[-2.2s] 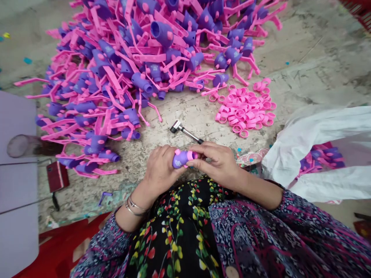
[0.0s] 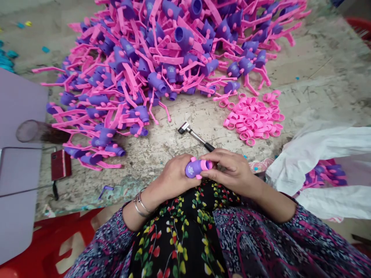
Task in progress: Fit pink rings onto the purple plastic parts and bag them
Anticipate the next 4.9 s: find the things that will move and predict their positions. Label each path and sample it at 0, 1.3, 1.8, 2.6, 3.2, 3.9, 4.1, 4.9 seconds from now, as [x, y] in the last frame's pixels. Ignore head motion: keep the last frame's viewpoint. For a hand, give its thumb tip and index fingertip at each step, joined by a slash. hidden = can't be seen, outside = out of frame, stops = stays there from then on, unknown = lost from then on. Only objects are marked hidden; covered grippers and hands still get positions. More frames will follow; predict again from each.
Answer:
purple plastic part with pink legs: [194, 168] [209, 174] [196, 166] [195, 166] [200, 166] [203, 172] [202, 165] hidden
pink ring: [206, 165] [219, 174] [209, 163] [205, 167] [211, 169] [212, 174] [212, 167] hidden
left hand: [198, 176]/[192, 170] [205, 181]/[199, 168] [198, 174]/[196, 162] [190, 161]/[195, 174] [204, 161]/[200, 173] [201, 160]/[200, 170] [198, 152]/[201, 164] [137, 117]/[130, 109]
right hand: [202, 173]/[199, 161] [206, 148]/[195, 154] [201, 171]/[202, 161] [196, 175]/[196, 164] [221, 146]/[201, 147] [205, 144]/[193, 144] [218, 132]/[189, 143] unknown

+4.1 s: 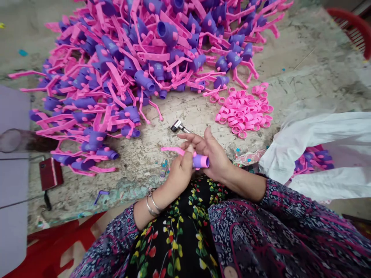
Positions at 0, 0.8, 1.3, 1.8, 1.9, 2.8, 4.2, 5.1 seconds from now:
purple plastic part with pink legs: hidden [126, 116] [154, 133] [173, 138] [176, 138] [196, 158] [189, 144] [173, 140]
pink ring: hidden hidden hidden hidden hidden hidden [232, 140] [203, 149]
purple plastic part with pink legs: hidden hidden [142, 145] [156, 149] stops
purple plastic part with pink legs: hidden hidden [123, 132] [144, 139] stops
left hand: [190, 148]/[195, 160] [126, 117]/[118, 110] [132, 137]/[135, 132] [148, 147]/[140, 133] [151, 148]/[144, 134] [188, 166]/[187, 151] [208, 153]/[200, 156] [199, 151]/[194, 143]

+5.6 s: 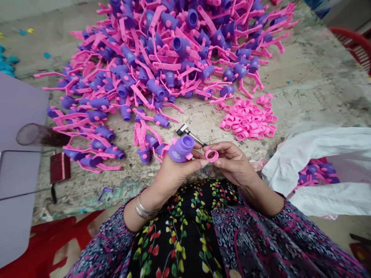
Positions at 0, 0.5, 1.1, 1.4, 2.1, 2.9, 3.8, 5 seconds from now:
purple plastic part with pink legs: [181, 149] [188, 153] [186, 152] [188, 155] [194, 162] [197, 161] [196, 161] [191, 163]
pink ring: [212, 155] [204, 160] [211, 156] [212, 156] [209, 157] [207, 159] [206, 160] [199, 161]
left hand: [209, 161]/[202, 149] [202, 156]/[198, 148] [198, 162]/[199, 154] unknown
right hand: [214, 162]/[214, 150] [206, 167]/[205, 157] [213, 159]/[206, 149] [217, 161]/[213, 150] [210, 164]/[209, 151] [207, 166]/[205, 156] [204, 164]/[202, 156] [198, 169]/[194, 157]

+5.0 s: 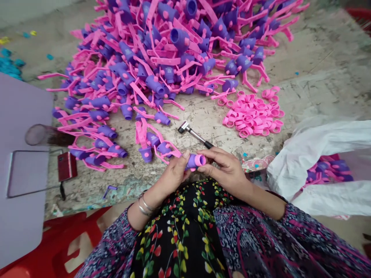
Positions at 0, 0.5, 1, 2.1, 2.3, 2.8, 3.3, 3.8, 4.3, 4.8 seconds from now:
purple plastic part with pink legs: [192, 161] [192, 164] [193, 167] [203, 173] [205, 172] [298, 151] hidden hidden hidden hidden
pink ring: [201, 160] [201, 163] [201, 166] [214, 176] [217, 176] [313, 145] hidden hidden hidden hidden
purple plastic part with pink legs: [165, 149] [165, 149] [165, 149] [165, 149] [165, 149] [165, 149] [167, 151] [164, 141] [138, 119] [195, 155]
pink ring: hidden hidden hidden hidden hidden hidden hidden hidden [226, 120] [215, 149]
right hand: [199, 168]/[195, 155] [200, 168]/[193, 160] [201, 172]/[195, 166] [204, 146]/[192, 149] [206, 143]/[189, 151] [318, 142]/[289, 148] [306, 136]/[311, 125] [230, 124]/[232, 116] [224, 127]/[224, 117] [219, 151]/[214, 143]

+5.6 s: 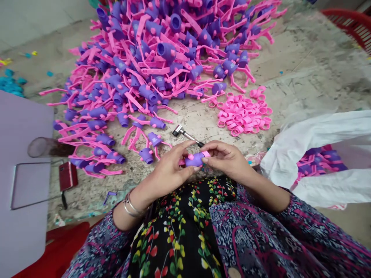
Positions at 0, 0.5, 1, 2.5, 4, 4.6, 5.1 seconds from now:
purple plastic part with pink legs: [194, 160] [188, 174] [186, 183] [184, 166] [183, 163] [180, 162] [182, 165]
pink ring: [206, 155] [201, 169] [197, 185] [200, 161] [195, 160] [192, 161] [193, 163]
left hand: [197, 168]/[195, 142] [189, 154]/[187, 146] [193, 172]/[185, 183] [180, 163]/[187, 177] [189, 162]/[185, 174] [185, 160]/[184, 170] [183, 160]/[184, 174]
right hand: [203, 161]/[201, 153] [202, 195]/[194, 193] [201, 207]/[193, 203] [204, 163]/[200, 155] [194, 166]/[194, 156] [191, 167]/[189, 157] [189, 172]/[186, 159]

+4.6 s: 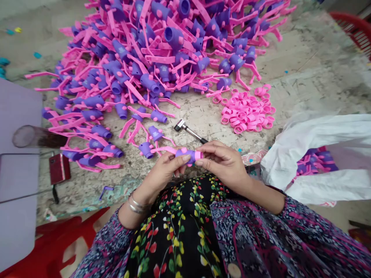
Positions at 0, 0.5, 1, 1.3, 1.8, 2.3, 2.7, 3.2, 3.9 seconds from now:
purple plastic part with pink legs: [185, 157] [188, 161] [186, 163] [186, 163] [189, 164] [190, 167] [192, 163] [192, 164] [191, 166]
pink ring: [198, 156] [198, 159] [197, 161] [197, 162] [200, 162] [200, 164] [202, 160] [203, 161] [201, 164]
left hand: [190, 155]/[187, 166] [188, 155]/[188, 170] [185, 157]/[184, 174] [187, 158]/[183, 173] [188, 156]/[192, 171] [191, 159]/[197, 169] [191, 156]/[193, 170] [190, 156]/[191, 174] [192, 159]/[191, 173]
right hand: [197, 162]/[195, 152] [195, 167]/[192, 154] [194, 168]/[190, 158] [194, 170]/[189, 159] [202, 154]/[190, 156] [201, 156]/[190, 160] [211, 155]/[200, 149] [199, 169]/[197, 157] [197, 171]/[194, 164]

